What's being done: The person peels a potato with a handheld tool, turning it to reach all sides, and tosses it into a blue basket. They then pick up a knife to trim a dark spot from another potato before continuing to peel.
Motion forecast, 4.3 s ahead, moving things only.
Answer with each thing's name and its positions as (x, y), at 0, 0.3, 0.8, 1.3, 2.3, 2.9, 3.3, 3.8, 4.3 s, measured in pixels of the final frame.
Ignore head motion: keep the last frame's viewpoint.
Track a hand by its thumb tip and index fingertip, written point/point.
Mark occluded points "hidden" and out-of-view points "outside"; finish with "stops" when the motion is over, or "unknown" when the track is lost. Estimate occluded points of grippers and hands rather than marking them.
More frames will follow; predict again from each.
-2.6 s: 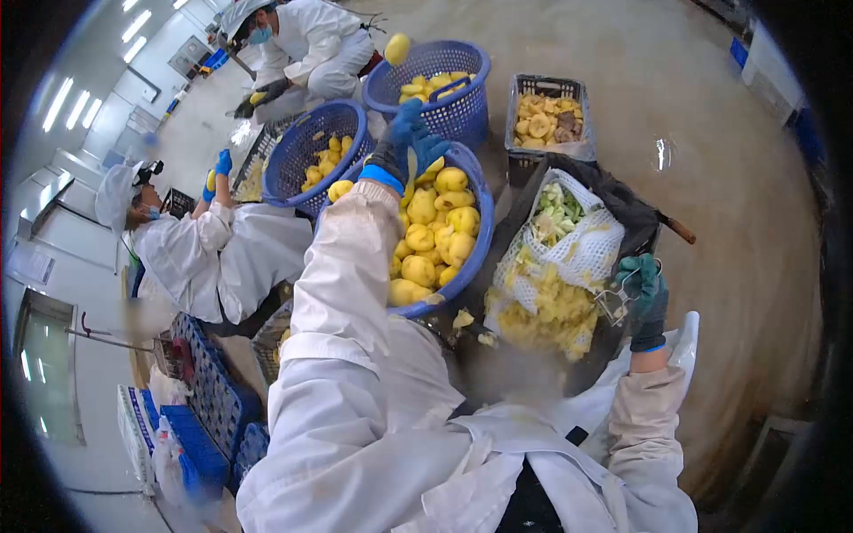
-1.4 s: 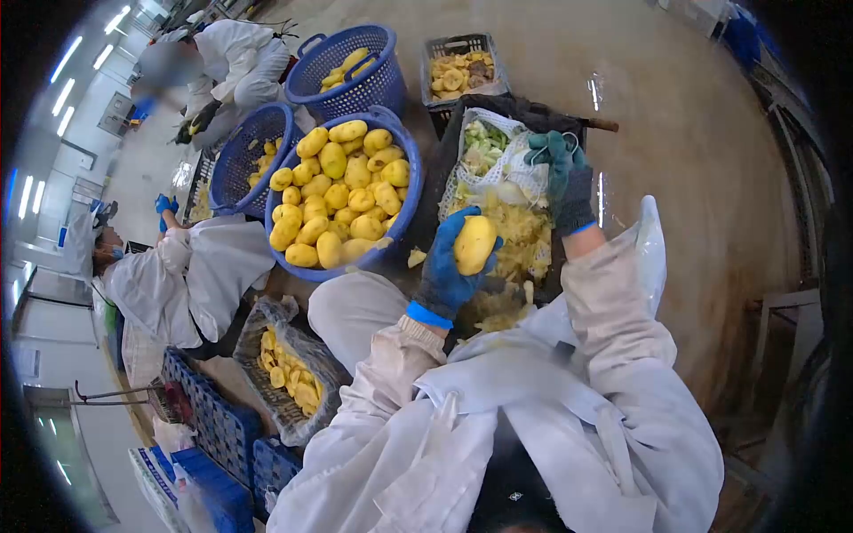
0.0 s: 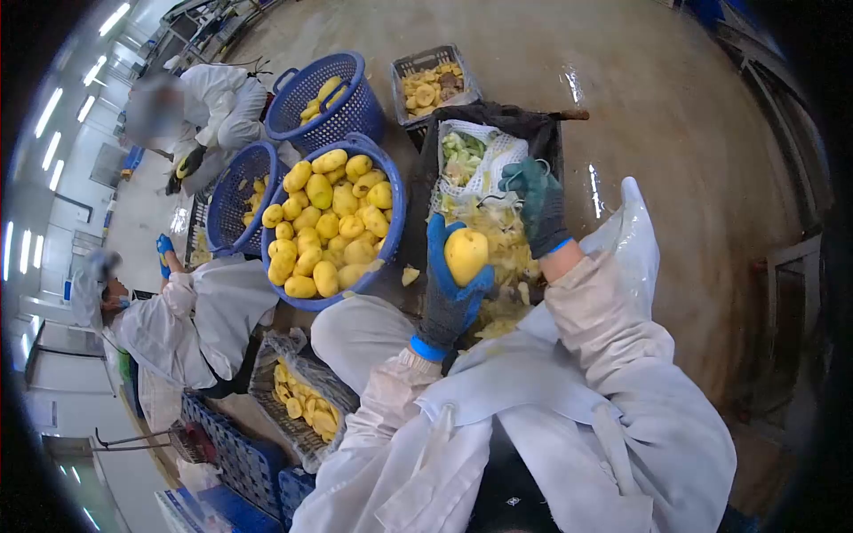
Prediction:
metal vegetable peeler: (514, 195) (493, 202) (487, 214) (500, 208) (494, 195) (478, 245) (511, 200) (512, 197) (496, 207)
left hand: (488, 269)/(441, 221) (485, 268)/(437, 222) (474, 273)/(431, 228) (473, 267)/(424, 226) (432, 246)/(452, 234) (444, 241)/(460, 234) (449, 242)/(459, 234) (462, 251)/(472, 237) (469, 255)/(461, 231)
right hand: (515, 170)/(504, 177) (507, 166)/(493, 174) (512, 170)/(495, 179) (518, 172)/(498, 177) (508, 171)/(488, 179) (512, 198)/(491, 203) (530, 176)/(507, 184) (525, 176)/(507, 182) (528, 181)/(510, 189)

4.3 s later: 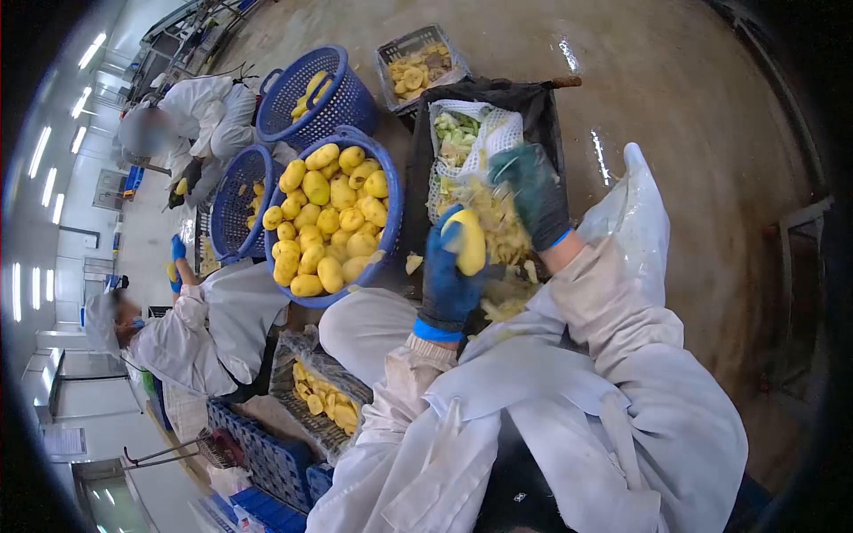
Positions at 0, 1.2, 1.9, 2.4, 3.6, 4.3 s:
metal vegetable peeler: (488, 187) (510, 169) (478, 222) (481, 228) (480, 220) (485, 205)
left hand: (463, 240)/(453, 215) (491, 256)/(448, 222) (454, 234)/(460, 216) (453, 232)/(460, 219) (462, 262)/(468, 226) (481, 267)/(435, 215)
right hand: (519, 156)/(501, 166) (521, 145)/(501, 156) (502, 167)/(485, 180) (514, 170)/(496, 180) (502, 165)/(485, 173) (519, 155)/(496, 174)

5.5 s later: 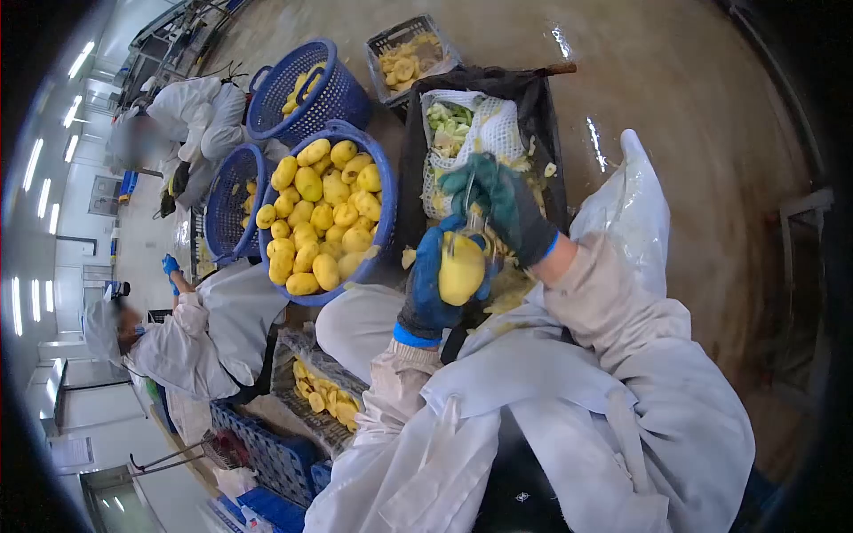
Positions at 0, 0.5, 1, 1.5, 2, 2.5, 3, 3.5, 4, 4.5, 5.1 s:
metal vegetable peeler: (467, 217) (462, 204) (467, 197) (469, 218) (472, 230) (470, 228) (472, 232) (469, 251) (484, 205) (481, 207) (472, 203)
oval yellow potato: (461, 269) (462, 274) (464, 272) (460, 248) (457, 241) (465, 252) (466, 255) (469, 270) (461, 257) (460, 250) (466, 250)
left hand: (476, 269)/(447, 230) (483, 277)/(466, 231) (473, 275)/(464, 229) (481, 250)/(441, 219) (481, 245)/(448, 219) (466, 244)/(464, 222) (493, 261)/(455, 229) (494, 277)/(461, 224) (486, 260)/(448, 214) (483, 260)/(460, 218) (468, 244)/(454, 211)
right hand: (490, 155)/(471, 166) (475, 153)/(456, 166) (486, 150)/(468, 172) (485, 175)/(471, 182) (499, 173)/(476, 190) (493, 177)/(473, 195) (510, 163)/(483, 178) (480, 183)/(465, 191) (508, 161)/(487, 170) (501, 165)/(484, 170) (495, 166)/(481, 170)

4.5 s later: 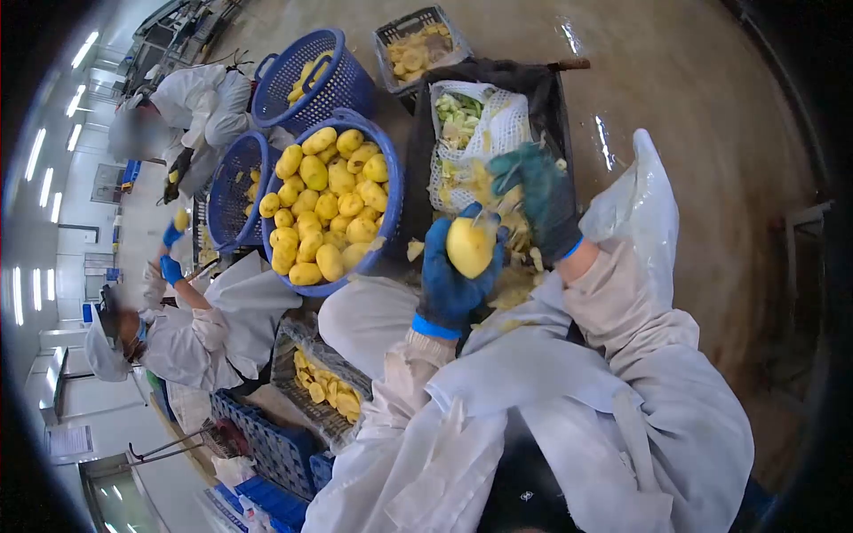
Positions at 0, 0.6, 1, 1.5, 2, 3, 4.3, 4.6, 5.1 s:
metal vegetable peeler: (493, 203) (483, 198) (537, 161) (526, 170) (528, 169) (485, 191) (489, 201) (494, 186) (490, 195)
oval yellow potato: (471, 247) (477, 246) (342, 125) hidden hidden hidden hidden hidden hidden
elongated yellow potato: (284, 256) (284, 256) (284, 256) hidden hidden (458, 252) (479, 245) (481, 246) (489, 248)
left hand: (494, 257)/(470, 213) (478, 241)/(465, 206) (349, 127)/(351, 122) (295, 233)/(270, 231) (259, 237)/(259, 229) (477, 265)/(452, 227) (493, 257)/(471, 224) (475, 246)/(488, 222) (508, 272)/(481, 233)
right hand: (515, 161)/(497, 165) (509, 161)/(494, 165) (555, 109)/(549, 111) (529, 114)/(519, 129) (529, 121)/(521, 130) (500, 155)/(481, 158) (506, 171)/(495, 166) (513, 153)/(498, 157) (518, 147)/(502, 157)

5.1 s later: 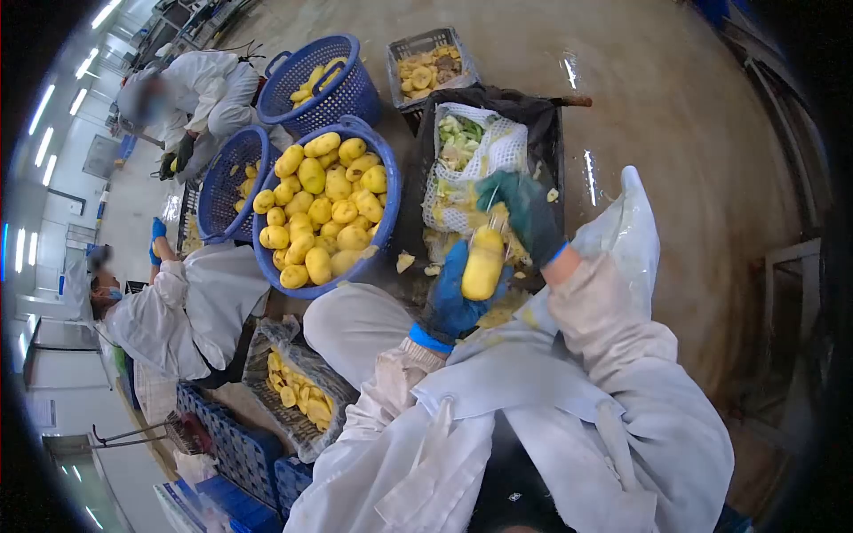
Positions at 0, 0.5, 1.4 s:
metal vegetable peeler: (489, 213) (488, 231) (521, 190)
left hand: (500, 285)/(479, 246) (494, 274)/(472, 226) (489, 275)/(462, 225)
right hand: (519, 171)/(503, 180) (520, 170)/(499, 178) (533, 158)/(514, 168)

